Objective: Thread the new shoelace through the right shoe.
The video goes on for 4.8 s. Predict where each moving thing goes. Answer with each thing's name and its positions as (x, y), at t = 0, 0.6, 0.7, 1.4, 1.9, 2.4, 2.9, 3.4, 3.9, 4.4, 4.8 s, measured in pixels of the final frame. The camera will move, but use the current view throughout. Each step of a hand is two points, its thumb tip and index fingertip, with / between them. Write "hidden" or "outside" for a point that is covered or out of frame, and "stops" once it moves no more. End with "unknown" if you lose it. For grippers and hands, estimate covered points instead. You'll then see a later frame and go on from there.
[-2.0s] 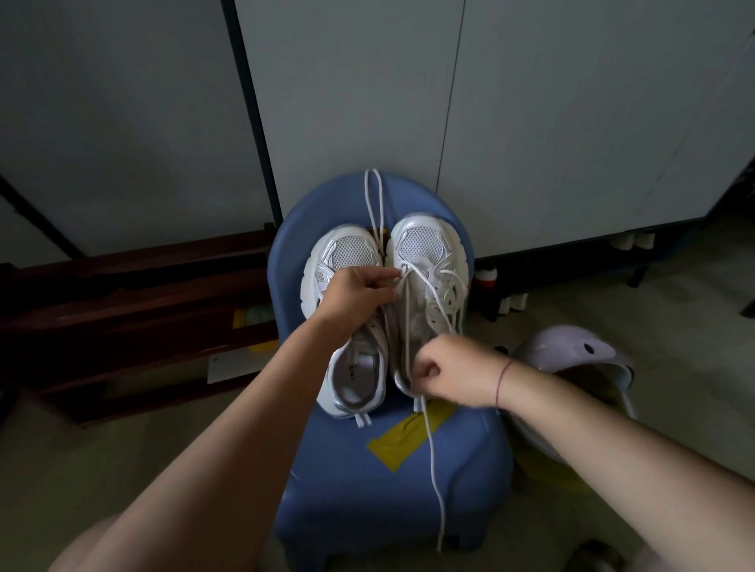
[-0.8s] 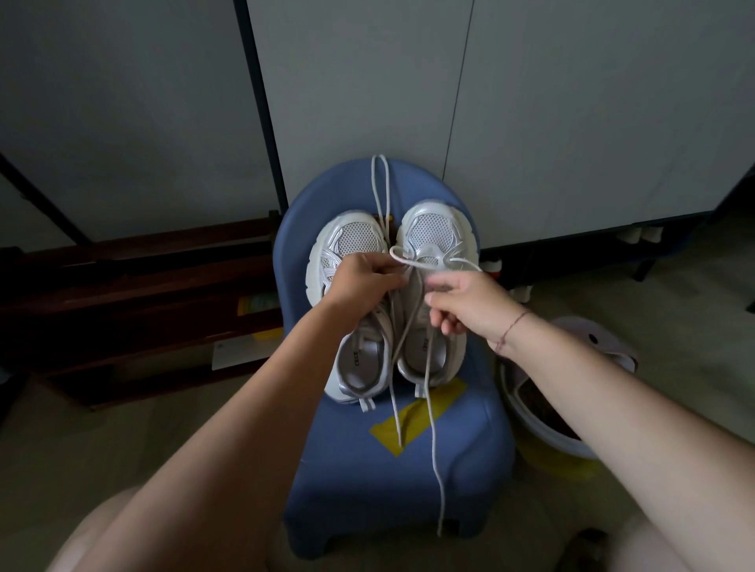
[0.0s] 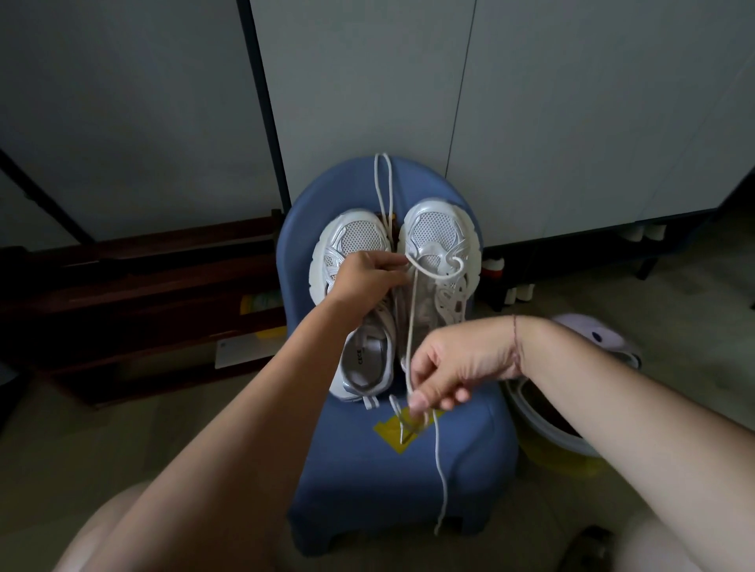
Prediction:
white shoelace: (410, 336) (412, 349) (405, 349) (413, 309) (429, 358) (430, 350) (428, 357) (444, 355) (447, 372) (439, 388) (479, 289)
left hand: (408, 277)/(406, 259) (407, 277)/(407, 259) (408, 277)/(406, 259) (408, 275)/(408, 259) (409, 276)/(408, 259) (409, 277)/(408, 259) (409, 277)/(410, 260) (400, 276)/(405, 294) (410, 327)/(428, 337) (439, 329)/(439, 346) (312, 231)/(333, 244)
right hand: (405, 403)/(416, 407) (430, 426)/(416, 434) (425, 398)/(423, 405) (410, 283)/(412, 290) (415, 350)/(432, 370) (426, 336)/(438, 361) (423, 377)/(431, 383) (422, 361)/(429, 376) (441, 384)/(442, 391) (418, 410)/(414, 440) (510, 335)/(502, 377)

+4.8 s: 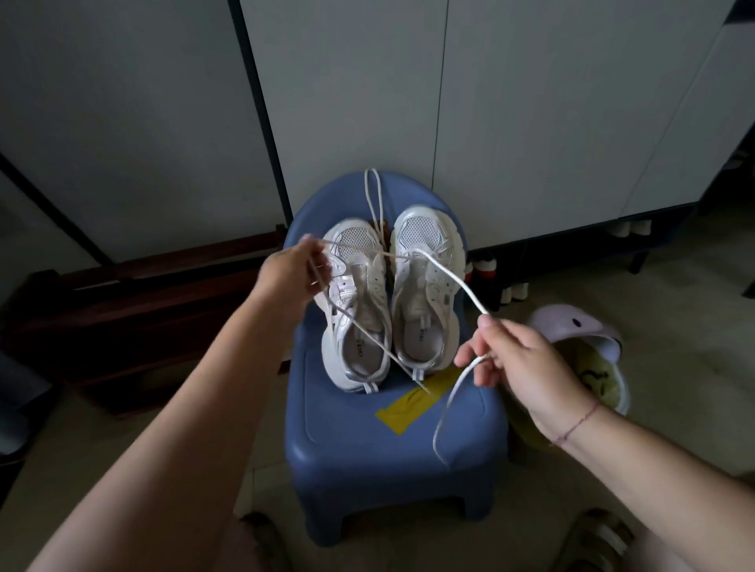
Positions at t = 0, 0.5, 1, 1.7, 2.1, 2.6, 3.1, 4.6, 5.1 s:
white shoelace: (454, 278) (464, 260) (471, 270) (432, 297) (434, 266) (434, 265) (434, 261) (437, 270) (441, 299)
left hand: (311, 239)/(329, 247) (457, 291)/(479, 312) (426, 297)/(433, 324) (426, 292)/(430, 311) (425, 253)/(431, 272) (414, 270)/(432, 270) (417, 277)/(434, 269) (437, 277)/(440, 284) (429, 394)/(427, 402)
right hand: (481, 315)/(475, 350) (511, 263)/(492, 277) (540, 257)/(543, 258) (441, 295)/(427, 268) (435, 273)/(439, 273) (436, 268)/(437, 275) (443, 258)/(441, 264) (439, 281)/(460, 270) (449, 287)/(456, 279)

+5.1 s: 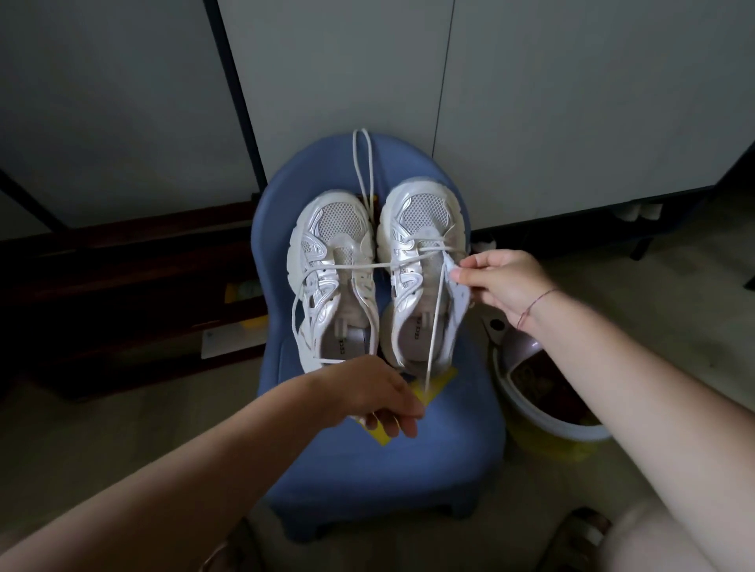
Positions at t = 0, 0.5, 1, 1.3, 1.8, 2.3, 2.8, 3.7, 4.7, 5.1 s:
white shoelace: (440, 295) (425, 285) (433, 303) (434, 322) (427, 302) (439, 306) (421, 320) (437, 316) (407, 260) (404, 257)
left hand: (421, 406)/(418, 417) (428, 320)/(434, 335) (439, 360)/(445, 378) (437, 457)/(438, 478) (421, 315)/(429, 319) (444, 341)/(446, 352) (440, 369)/(435, 385) (441, 364)/(440, 376) (384, 264)/(380, 253) (388, 260)/(383, 282)
right hand: (449, 278)/(457, 270) (437, 273)/(447, 270) (436, 275)/(446, 270) (437, 273)/(447, 269) (436, 272)/(445, 267) (435, 273)/(446, 269) (434, 272)/(444, 269) (433, 272)/(443, 269) (426, 270)/(436, 271) (412, 266)/(400, 243)

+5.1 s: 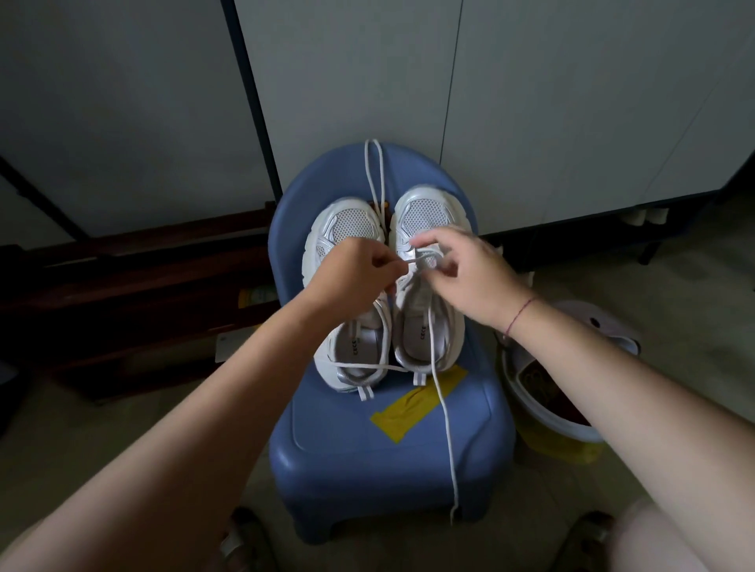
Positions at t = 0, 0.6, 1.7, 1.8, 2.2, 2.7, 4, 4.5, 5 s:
white shoelace: (415, 259) (407, 258) (424, 240) (423, 234) (407, 231) (416, 234) (411, 284) (420, 281) (409, 300)
left hand: (400, 263)/(396, 283) (386, 254)/(389, 277) (400, 263)/(410, 276) (389, 248)/(399, 260) (385, 248)/(386, 248) (405, 245)/(398, 249) (402, 262)/(401, 264) stops
right hand: (423, 268)/(412, 246) (419, 260)/(406, 221) (441, 229)/(435, 224) (440, 232)/(445, 216) (402, 274)/(398, 280) (404, 280)/(399, 259) (418, 291)/(418, 301) (425, 281)/(425, 296) (400, 307)/(411, 311)

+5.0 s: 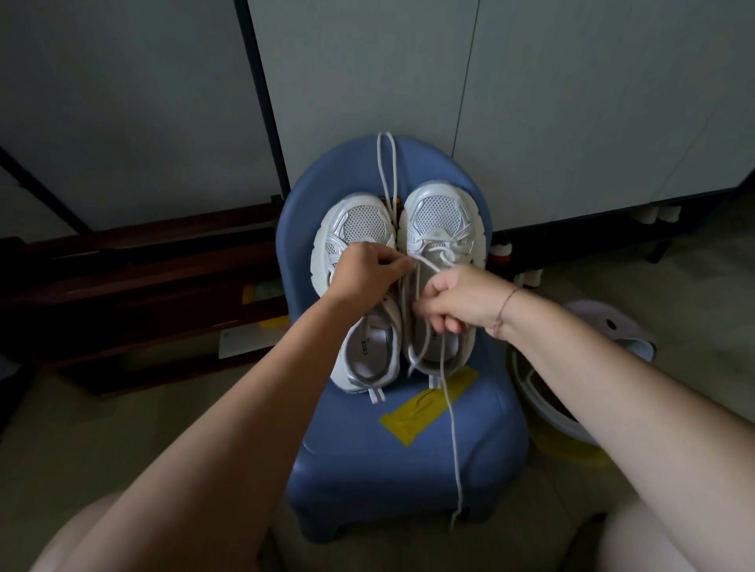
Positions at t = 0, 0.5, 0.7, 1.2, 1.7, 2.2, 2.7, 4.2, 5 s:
white shoelace: (422, 301) (428, 285) (428, 284) (419, 334) (428, 324) (409, 326) (423, 353) (454, 315) (474, 281)
left hand: (410, 259)/(409, 264) (410, 259)/(412, 261) (411, 263)/(414, 263) (408, 259)/(408, 263) (411, 259)/(410, 263) (411, 258)/(410, 262) (410, 260)/(410, 264) (408, 241)/(409, 267) (452, 284)/(462, 316)
right hand: (413, 308)/(425, 312) (441, 288)/(430, 274) (433, 277)/(416, 272) (422, 399)/(433, 401) (427, 288)/(419, 286) (396, 333)/(398, 343) (445, 415)/(443, 419) (439, 306)/(446, 316) (491, 261)/(493, 280)

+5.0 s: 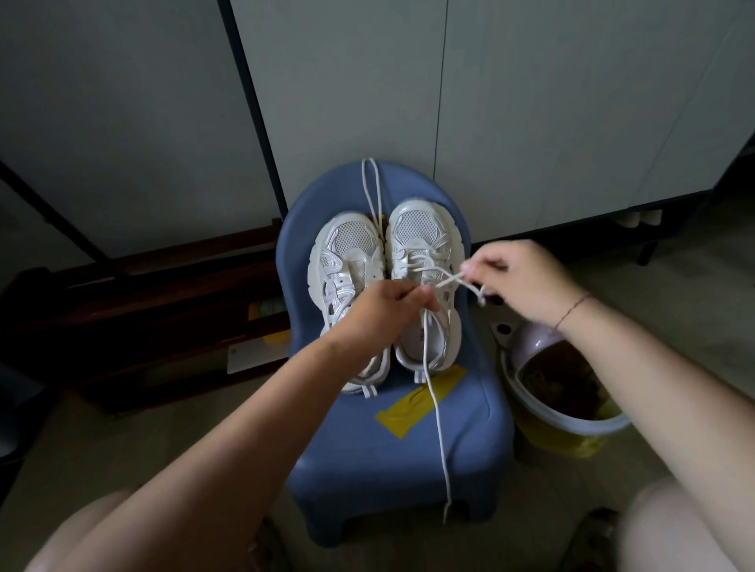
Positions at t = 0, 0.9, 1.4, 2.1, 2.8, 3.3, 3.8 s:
white shoelace: (446, 282) (441, 272) (443, 271) (444, 275) (435, 278) (444, 278) (437, 318)
left hand: (428, 285)/(436, 312) (438, 266)/(437, 282) (415, 267)/(428, 274) (418, 293)/(436, 282) (428, 279)/(435, 274) (435, 279)/(443, 288) (433, 370)/(433, 377)
right hand: (460, 264)/(462, 280) (438, 268)/(428, 267) (447, 259)/(444, 264) (453, 259)/(450, 267) (427, 270)/(439, 278) (442, 289)/(440, 278) (446, 287)/(461, 274)

